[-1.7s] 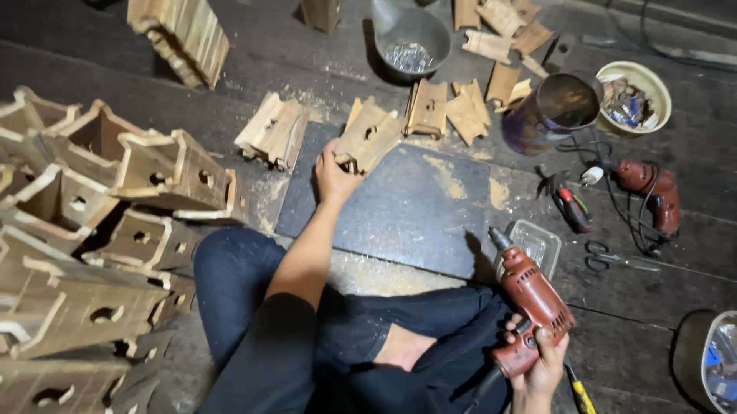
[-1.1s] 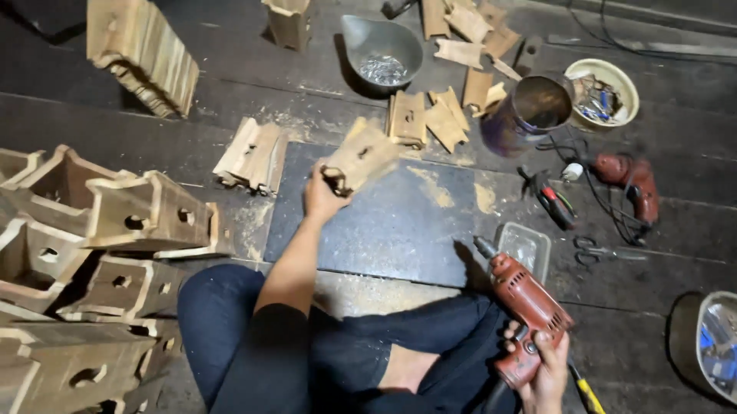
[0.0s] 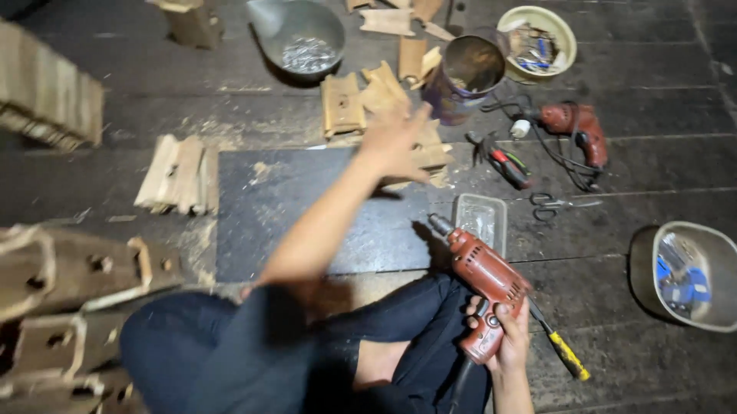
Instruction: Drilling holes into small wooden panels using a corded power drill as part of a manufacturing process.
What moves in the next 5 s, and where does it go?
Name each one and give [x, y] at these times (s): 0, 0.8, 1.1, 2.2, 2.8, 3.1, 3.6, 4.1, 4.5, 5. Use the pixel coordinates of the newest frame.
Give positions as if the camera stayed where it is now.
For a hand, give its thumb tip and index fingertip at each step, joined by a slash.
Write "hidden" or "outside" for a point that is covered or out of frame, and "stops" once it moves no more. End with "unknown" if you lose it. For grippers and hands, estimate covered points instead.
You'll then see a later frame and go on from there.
red corded power drill: [488, 276] [497, 276] [499, 282] [432, 260] [422, 251] [407, 243] [388, 236] [378, 214] [367, 214] [359, 216]
brown wooden panel with keyhole cutout: hidden [384, 135] [299, 201] [364, 219] [366, 217] [366, 217] [370, 215] [355, 207] stops
pale wooden panel with keyhole cutout: hidden hidden [312, 208] [293, 204] stops
left hand: [420, 176]/[421, 107] [394, 157]/[394, 109] [307, 218]/[318, 183] [372, 242]/[349, 221] [375, 241]/[352, 217] [380, 241]/[352, 216] [383, 251]/[351, 215] [345, 226]/[329, 213] [349, 228]/[335, 215] [350, 227]/[337, 218]
right hand: [498, 309]/[506, 283] [507, 312]/[513, 285] [512, 318]/[515, 285] [445, 287]/[462, 244] [433, 277]/[447, 235] [412, 272]/[427, 222] [410, 266]/[400, 212] [397, 240]/[395, 197] [382, 234]/[380, 193] [376, 240]/[372, 191]

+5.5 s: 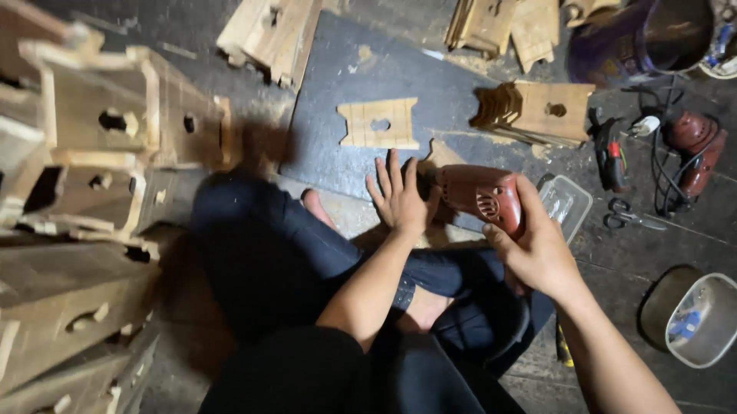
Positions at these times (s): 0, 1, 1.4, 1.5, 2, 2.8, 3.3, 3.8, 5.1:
red corded power drill: [479, 194] [507, 223] [494, 223] [501, 225] [572, 278] [528, 267] [518, 260] [505, 246] [490, 199]
brown wooden panel with keyhole cutout: [444, 161] [452, 175] [451, 179] [451, 177] [447, 187] [448, 184] [448, 184] [450, 179] [441, 169]
left hand: [436, 188]/[413, 161] [437, 196]/[422, 160] [451, 205]/[422, 163] [449, 206]/[421, 165] [439, 207]/[442, 172] [439, 214]/[443, 176] [442, 211]/[445, 178] [448, 218]/[444, 174] [421, 180]/[416, 159]
right hand: [486, 232]/[509, 174] [520, 263]/[545, 205] [501, 261]/[527, 201] [505, 263]/[531, 206] [572, 323]/[615, 274] [533, 305]/[564, 258] [521, 291]/[555, 252] [499, 279]/[530, 225] [501, 232]/[520, 178]

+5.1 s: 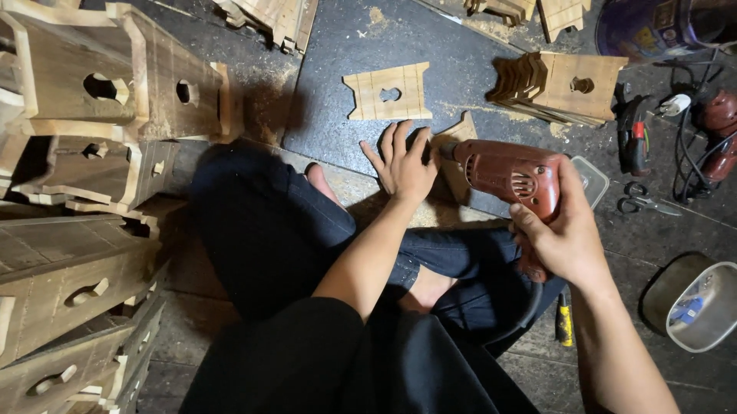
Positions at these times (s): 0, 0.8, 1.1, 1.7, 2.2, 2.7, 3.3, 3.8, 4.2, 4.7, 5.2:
red corded power drill: [509, 176] [530, 178] [521, 197] [508, 198] [538, 217] [569, 254] [571, 287] [571, 279] [563, 279] [530, 266] [511, 250]
brown wooden panel with keyhole cutout: [456, 144] [457, 142] [456, 148] [456, 149] [459, 156] [448, 172] outside [277, 2] stops
pale wooden panel with keyhole cutout: [389, 94] [389, 94] [389, 94] [389, 94] [389, 94] [389, 94] [389, 94] [415, 118] [441, 174] [448, 174] [451, 173]
left hand: [433, 155]/[429, 132] [438, 165]/[429, 123] [436, 168]/[430, 126] [442, 178]/[429, 127] [444, 182]/[430, 129] [433, 169]/[451, 145] outside [407, 140]/[410, 91] [427, 178]/[425, 133] [432, 193]/[424, 139] [435, 195]/[427, 142]
right hand: [519, 211]/[543, 154] [540, 220]/[565, 156] [530, 233]/[557, 181] [522, 238]/[545, 175] [553, 261]/[586, 201] [568, 295]/[583, 264] [569, 329]/[588, 300] [567, 319]/[586, 292] [558, 325]/[584, 292] [528, 305]/[572, 268] [511, 281]/[551, 244]

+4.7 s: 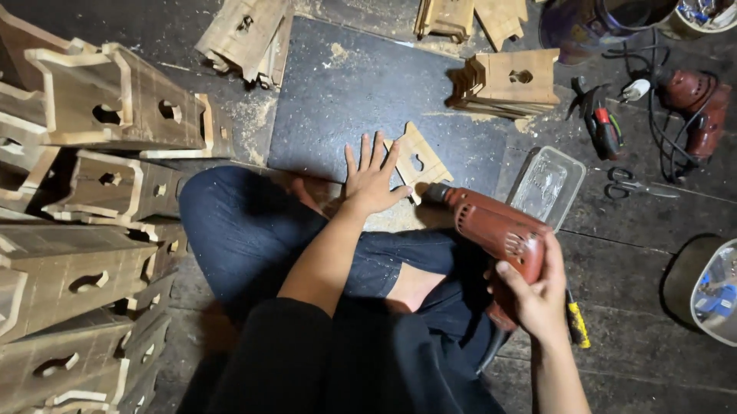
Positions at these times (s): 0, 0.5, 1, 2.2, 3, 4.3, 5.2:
red corded power drill: [500, 230] [481, 219] [455, 200] [441, 152] [454, 159] [475, 178] [480, 204]
pale wooden panel with keyhole cutout: [416, 162] [416, 159] [418, 154] [404, 142] [405, 142] [409, 149] [411, 153]
left hand: [410, 187]/[396, 141] [413, 188]/[398, 142] [406, 192]/[401, 140] [396, 157]/[392, 135] [398, 164]/[393, 132] [397, 184]/[404, 130] [407, 183]/[405, 143]
right hand: [505, 267]/[539, 226] [484, 246]/[517, 208] [454, 233]/[474, 180] [450, 185]/[463, 129] [465, 189]/[482, 135] [489, 220]/[508, 163] [481, 233]/[514, 191]

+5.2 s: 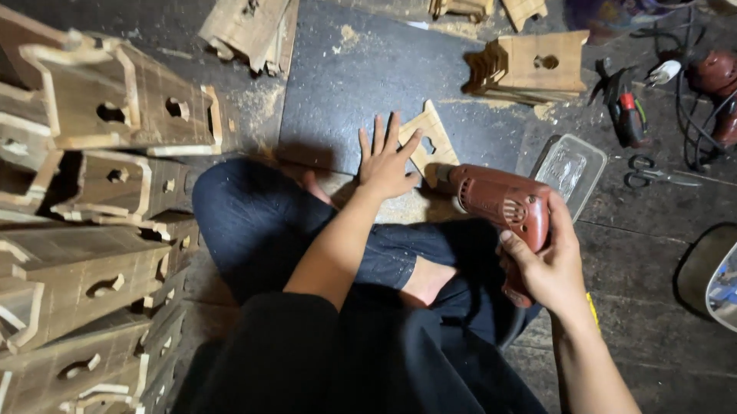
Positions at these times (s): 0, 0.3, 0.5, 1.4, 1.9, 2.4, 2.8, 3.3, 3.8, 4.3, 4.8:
red corded power drill: [502, 201] [491, 197] [490, 196] [494, 168] [463, 144] [444, 139] [474, 145] [474, 159] [458, 158] [529, 182] [563, 234]
pale wooden panel with keyhole cutout: [427, 144] [425, 141] [426, 141] [424, 135] [422, 128] [419, 125] [423, 127] [426, 130] [425, 130] [430, 132] [425, 139]
left hand: [419, 173]/[418, 130] [423, 172]/[418, 128] [423, 171]/[418, 128] [407, 155]/[397, 109] [399, 137]/[395, 116] [406, 149]/[394, 115] [405, 149]/[399, 112] [410, 154]/[403, 116] [418, 159]/[403, 117] [421, 156]/[399, 113] [431, 151]/[413, 113]
right hand: [502, 233]/[539, 189] [491, 228]/[523, 185] [484, 229]/[519, 184] [503, 202]/[528, 140] [467, 173]/[496, 121] [446, 169]/[469, 107] [474, 181]/[502, 119] [479, 185]/[507, 136] [453, 189]/[482, 126] [533, 229]/[575, 171] [562, 275]/[576, 247]

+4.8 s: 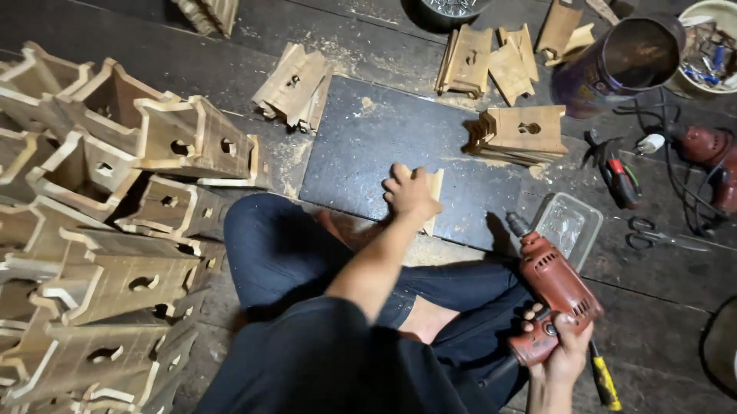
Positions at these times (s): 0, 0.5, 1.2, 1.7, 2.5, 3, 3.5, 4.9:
red corded power drill: [556, 281] [551, 282] [553, 280] [557, 281] [560, 281] [546, 271] [507, 261] [481, 205]
pale wooden panel with keyhole cutout: [428, 195] [378, 163] [301, 81] stops
brown wooden panel with keyhole cutout: hidden hidden hidden [527, 126] [403, 144] [434, 206] [441, 202] [439, 190]
left hand: [435, 207]/[418, 175] [352, 150]/[352, 153] [456, 129]/[462, 95] [504, 145]/[531, 106] [396, 165]/[406, 127] [426, 221]/[429, 198] [436, 227]/[420, 189] [422, 197]/[415, 173]
right hand: [558, 320]/[572, 294] [552, 319]/[569, 296] [556, 317]/[569, 297] [557, 314]/[574, 291] [560, 316]/[577, 295] [548, 308]/[572, 277] [515, 288]/[540, 255] [494, 236]/[505, 189]

